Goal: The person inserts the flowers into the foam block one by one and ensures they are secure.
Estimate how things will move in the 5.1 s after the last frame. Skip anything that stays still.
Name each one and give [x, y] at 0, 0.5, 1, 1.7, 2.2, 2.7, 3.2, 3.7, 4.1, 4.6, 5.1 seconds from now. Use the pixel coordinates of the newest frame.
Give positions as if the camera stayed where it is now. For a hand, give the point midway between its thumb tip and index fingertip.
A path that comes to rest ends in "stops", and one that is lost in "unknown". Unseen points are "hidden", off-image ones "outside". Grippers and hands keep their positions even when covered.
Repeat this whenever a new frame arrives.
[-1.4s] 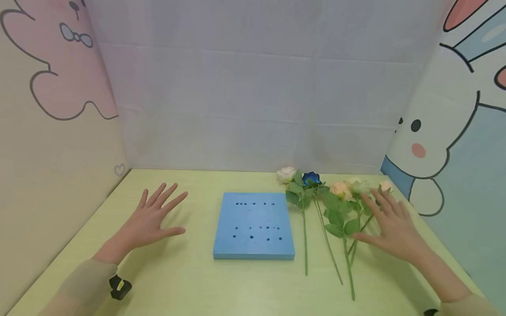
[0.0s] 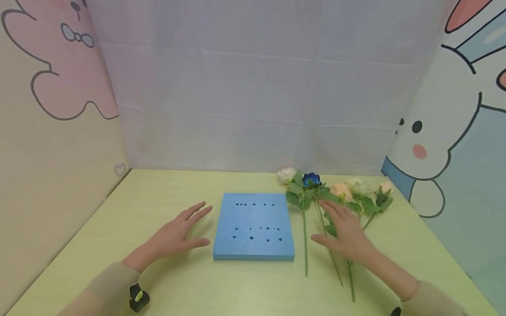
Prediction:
left hand: [209, 224] [213, 225] [218, 229] stops
right hand: [314, 217] [310, 221] [307, 225] [302, 229] [302, 229] [300, 232] [304, 230] [305, 232] [302, 230] [305, 235] [304, 244]

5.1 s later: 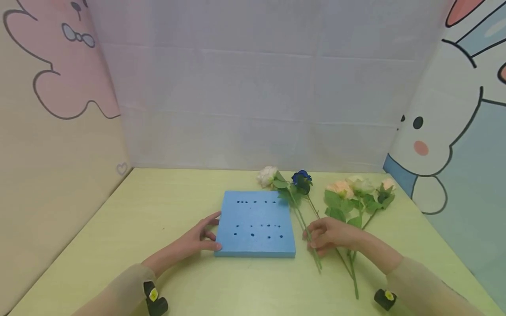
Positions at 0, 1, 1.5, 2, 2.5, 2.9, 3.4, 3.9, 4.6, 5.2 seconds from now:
pale pink rose with leafy stem: [293, 204] [294, 160] [269, 147] [263, 137] [256, 135] [248, 136] [243, 140] [244, 141] [245, 144] [241, 145]
right hand: [306, 241] [296, 207] [275, 196] [257, 185] [243, 182] [241, 183] [240, 186] [239, 186] [238, 189] [238, 192]

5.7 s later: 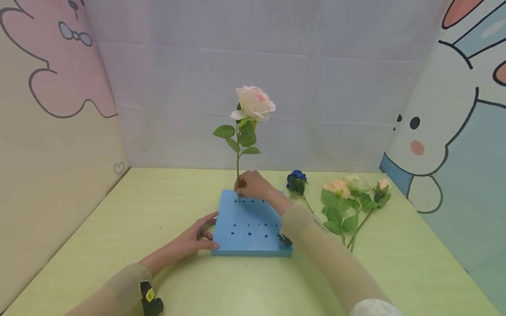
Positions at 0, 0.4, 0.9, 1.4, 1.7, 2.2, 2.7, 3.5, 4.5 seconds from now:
right hand: [235, 193] [235, 193] [235, 192] [233, 191] [231, 187] [229, 182] [232, 181] [245, 184] [257, 189]

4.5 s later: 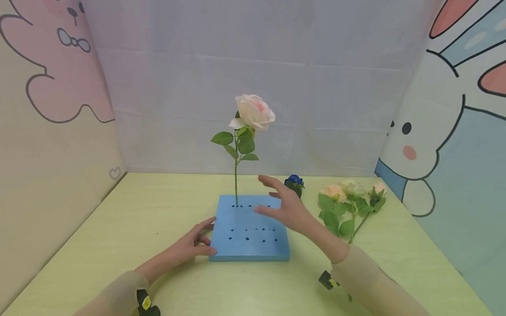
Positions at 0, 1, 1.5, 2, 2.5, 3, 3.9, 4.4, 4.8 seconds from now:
right hand: [255, 193] [285, 199] [297, 202] [313, 206] [332, 204] [345, 202] [349, 207] [347, 211] [347, 213]

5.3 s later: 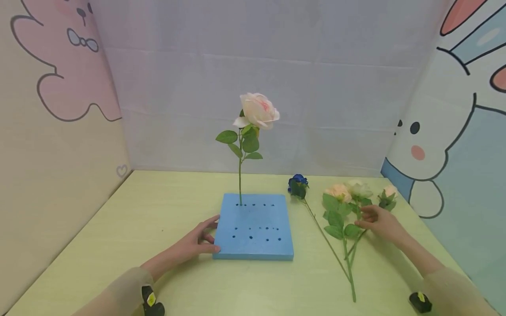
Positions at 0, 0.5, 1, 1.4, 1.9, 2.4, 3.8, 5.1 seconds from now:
cream-yellow rose with leafy stem: [359, 216] [359, 216] [362, 215] [362, 216] [363, 215] [363, 214] [362, 210] [355, 172]
right hand: [358, 217] [359, 217] [361, 215] [360, 215] [363, 219] [362, 217] [361, 224] [347, 196]

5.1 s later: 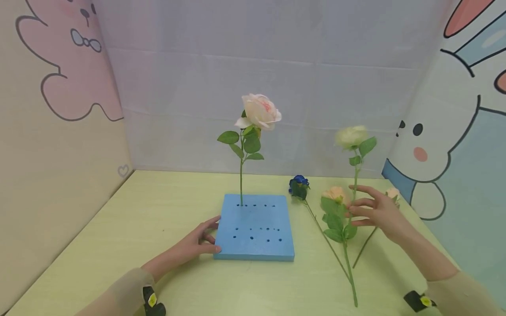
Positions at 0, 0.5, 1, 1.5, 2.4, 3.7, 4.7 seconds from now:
cream-yellow rose with leafy stem: [357, 174] [348, 164] [341, 159] [331, 155] [321, 155] [294, 151] [283, 150]
right hand: [348, 197] [338, 195] [332, 196] [323, 194] [313, 193] [287, 185] [278, 181]

